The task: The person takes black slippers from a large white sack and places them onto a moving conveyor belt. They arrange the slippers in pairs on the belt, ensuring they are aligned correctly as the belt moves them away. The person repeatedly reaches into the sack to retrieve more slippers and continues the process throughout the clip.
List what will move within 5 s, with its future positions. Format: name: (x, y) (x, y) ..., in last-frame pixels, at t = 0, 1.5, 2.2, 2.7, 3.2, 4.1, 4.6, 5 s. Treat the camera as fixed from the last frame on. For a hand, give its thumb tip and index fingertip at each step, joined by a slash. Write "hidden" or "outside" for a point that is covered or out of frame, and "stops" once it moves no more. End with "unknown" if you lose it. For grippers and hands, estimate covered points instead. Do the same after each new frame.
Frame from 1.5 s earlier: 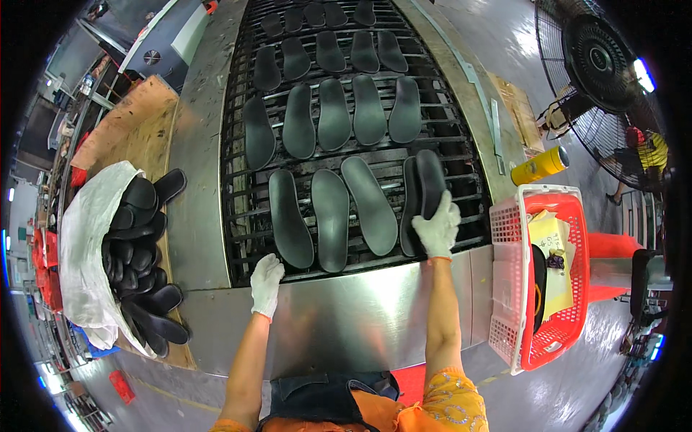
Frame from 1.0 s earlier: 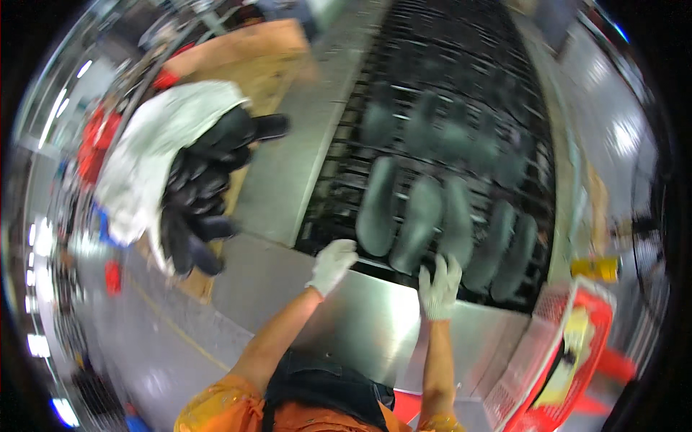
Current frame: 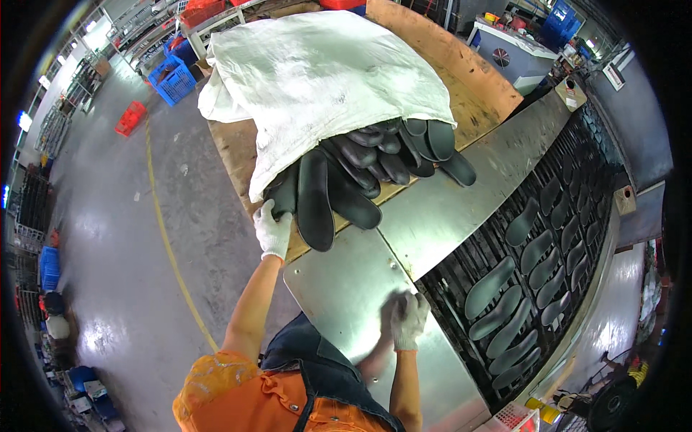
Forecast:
black slipper sole: (282, 192) (300, 198) (300, 198) (300, 198) (298, 177) (333, 243) (343, 251) (351, 263)
black slipper sole: hidden (337, 217) (337, 217) (363, 247) (354, 255) (362, 250) (377, 226) (380, 232)
black slipper sole: hidden (367, 283) (370, 242) (382, 286) (379, 290) (395, 301) (372, 286) (376, 304)
black slipper sole: hidden hidden hidden hidden hidden (384, 270) (415, 303) (436, 325)
left hand: (289, 215)/(273, 202) (326, 276)/(314, 258) (342, 286)/(337, 263) (353, 269)/(356, 240) (313, 212)/(305, 175) (302, 263)/(316, 241) (332, 266)/(328, 246) (332, 278)/(335, 260)
right hand: (400, 304)/(409, 294) (376, 295)/(399, 284) (366, 266)/(382, 256) (364, 322)/(380, 312) (372, 312)/(382, 310) (382, 323)/(402, 309) (363, 301)/(378, 295) (367, 308)/(375, 299)

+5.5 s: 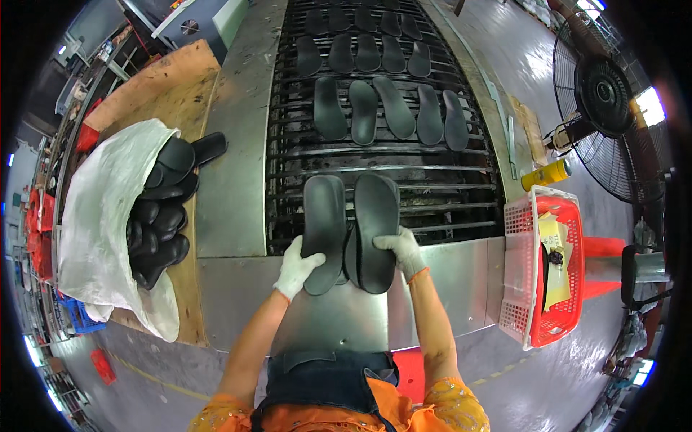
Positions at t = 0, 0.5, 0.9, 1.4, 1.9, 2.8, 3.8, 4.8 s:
black slipper sole: (323, 232) (332, 209) (324, 204) (320, 126) stops
black slipper sole: (339, 232) (346, 136) stops
black slipper sole: (375, 230) (437, 185) (452, 190) (466, 185) (409, 178) stops
black slipper sole: (355, 254) (408, 189) (380, 129) stops
black slipper sole: hidden hidden hidden hidden hidden hidden (204, 285) (224, 318)
left hand: (319, 258)/(313, 238) (328, 228)/(323, 217) (317, 220)/(313, 211) (303, 229)/(295, 217) (221, 257)/(213, 252) (143, 243)/(150, 237) (229, 317)/(196, 300) (211, 321)/(222, 306)
right hand: (374, 241)/(373, 231) (431, 198)/(429, 194) (455, 199)/(455, 198) (471, 198)/(476, 196) (339, 222)/(336, 200) (170, 237)/(155, 207) (260, 319)/(257, 280) (236, 334)/(225, 301)

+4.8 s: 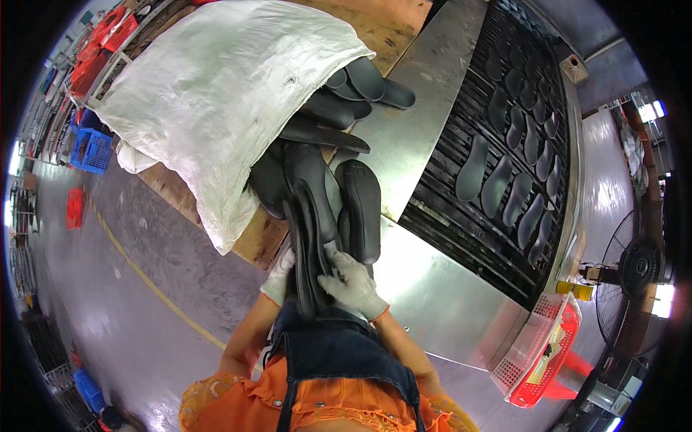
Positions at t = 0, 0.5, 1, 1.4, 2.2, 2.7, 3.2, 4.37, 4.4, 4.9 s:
black slipper sole: (304, 251) (295, 251) (301, 248) (310, 250) (373, 245) (402, 247) (473, 233) (468, 203) (468, 203) (481, 168)
black slipper sole: (318, 238) (311, 230) (320, 224) (333, 217) (374, 251) (392, 250) (464, 240) (499, 232) stops
black slipper sole: (362, 211) (369, 200) (397, 271) (386, 267) (398, 270) (419, 263) (489, 252) (530, 249) (530, 248) (533, 222)
black slipper sole: hidden hidden (437, 214) (410, 225) (432, 236) (457, 230) (522, 226) (544, 242) (544, 242) (543, 251)
left hand: (293, 247)/(304, 237) (291, 247)/(294, 231) (298, 244)/(301, 225) (313, 244)/(314, 224) (365, 257)/(354, 235) (384, 261)/(377, 240) (456, 243)/(455, 227) (444, 212)/(439, 196) (442, 212)/(436, 195) (420, 222)/(414, 210)
right hand: (330, 278)/(338, 239) (355, 260)/(375, 219) (394, 290)/(400, 255) (378, 304)/(375, 284) (397, 280)/(393, 266) (415, 277)/(412, 255) (482, 266)/(478, 246) (506, 258)/(523, 260) (507, 257)/(524, 258) (525, 259)/(534, 259)

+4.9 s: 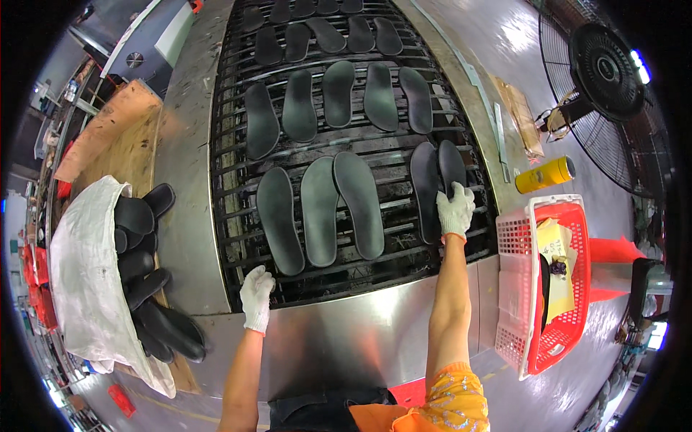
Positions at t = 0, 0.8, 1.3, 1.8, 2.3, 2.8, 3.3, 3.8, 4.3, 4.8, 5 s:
black slipper sole: (360, 205) (360, 205) (365, 167) (341, 104) stops
black slipper sole: (452, 173) (440, 165) (440, 165) (416, 139) (419, 143) (313, 192) stops
black slipper sole: hidden hidden hidden hidden (169, 327) (169, 327) (164, 327) (206, 322) (191, 346) (194, 324) (214, 331)
black slipper sole: hidden hidden hidden hidden hidden (152, 344) (159, 340) (183, 339) (188, 347) (188, 336) (205, 306)
left hand: (269, 278)/(261, 267) (273, 281)/(267, 269) (273, 278)/(266, 266) (273, 281)/(267, 269) (277, 272)/(273, 261) (216, 321)/(207, 314) (175, 342)/(164, 342) (219, 360)/(209, 352) (223, 369)/(216, 358) (242, 378)/(234, 357) (213, 350)/(204, 332)
right hand: (441, 195)/(456, 183) (402, 187)/(420, 174) (370, 187)/(385, 172) (412, 172)/(428, 156) (422, 170)/(440, 155) (276, 285)/(271, 262) (194, 344)/(180, 308) (230, 349)/(238, 314) (214, 359)/(219, 332) (221, 354)/(230, 319) (238, 340)/(239, 319)

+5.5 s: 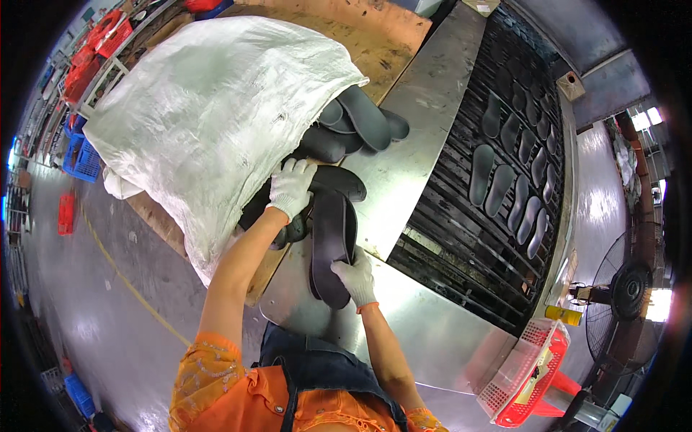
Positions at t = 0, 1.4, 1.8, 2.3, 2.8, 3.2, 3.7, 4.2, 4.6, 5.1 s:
large white woven sack: (211, 119) (211, 119) (211, 119) (211, 119) (211, 119) (211, 119) (211, 119) (211, 119) (195, 111) (216, 111)
black slipper sole: (330, 180) (433, 240) (475, 243) (455, 232) (466, 226) (464, 211) stops
black slipper sole: hidden (435, 266) (474, 262) (482, 230) stops
black slipper sole: (331, 246) (485, 280) (514, 273) (534, 273) stops
black slipper sole: (349, 232) (462, 271) (491, 264) (500, 252) stops
left hand: (308, 193)/(312, 167) (413, 248)/(410, 243) (453, 248)/(450, 243) (436, 233)/(433, 226) (439, 235)/(432, 221) (350, 240)/(345, 227) (156, 189)/(139, 190) (116, 167)/(118, 173) (94, 144)/(96, 145) (113, 148)/(104, 160)
right hand: (335, 265)/(345, 251) (459, 292)/(463, 282) (491, 281)/(493, 274) (494, 281)/(515, 276) (511, 285)/(522, 284) (470, 282)/(479, 274) (425, 277)/(432, 271) (315, 248)/(322, 241) (294, 217)/(295, 211) (304, 252)/(312, 247)

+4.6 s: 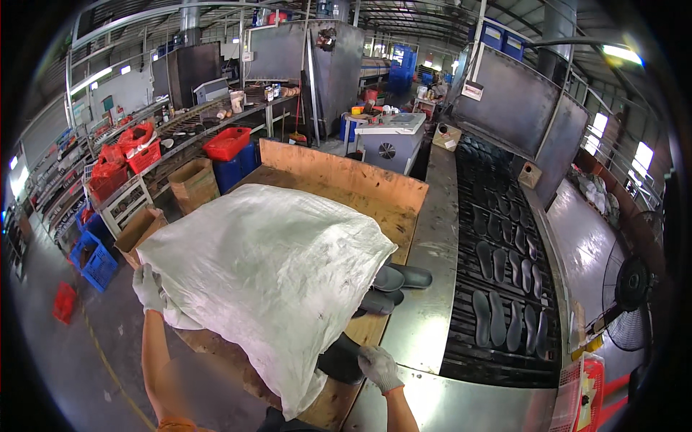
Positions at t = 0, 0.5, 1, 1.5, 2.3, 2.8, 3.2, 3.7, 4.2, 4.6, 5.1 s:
large white woven sack: (265, 270) (269, 272) (271, 266) (275, 259) (304, 266) (295, 271) (289, 219) (276, 219) (266, 211) (271, 196) (263, 190)
left hand: (149, 266)/(150, 268) (157, 277)/(142, 284) (174, 211)/(176, 207) (249, 253)/(257, 229) (225, 242)/(233, 230) (210, 260)/(215, 229) (198, 199)/(200, 202) (178, 209)/(183, 207) (182, 187)/(186, 186) (190, 195)/(194, 194) (196, 191)/(200, 189)
right hand: (363, 357)/(362, 352) (370, 384)/(374, 380) (310, 330)/(316, 319) (292, 258)/(307, 249) (321, 254)/(325, 252) (288, 247)/(294, 247) (305, 107)/(322, 104) (420, 204)/(435, 195) (447, 76)/(456, 74) (457, 79)/(467, 80) (425, 94)/(438, 95)

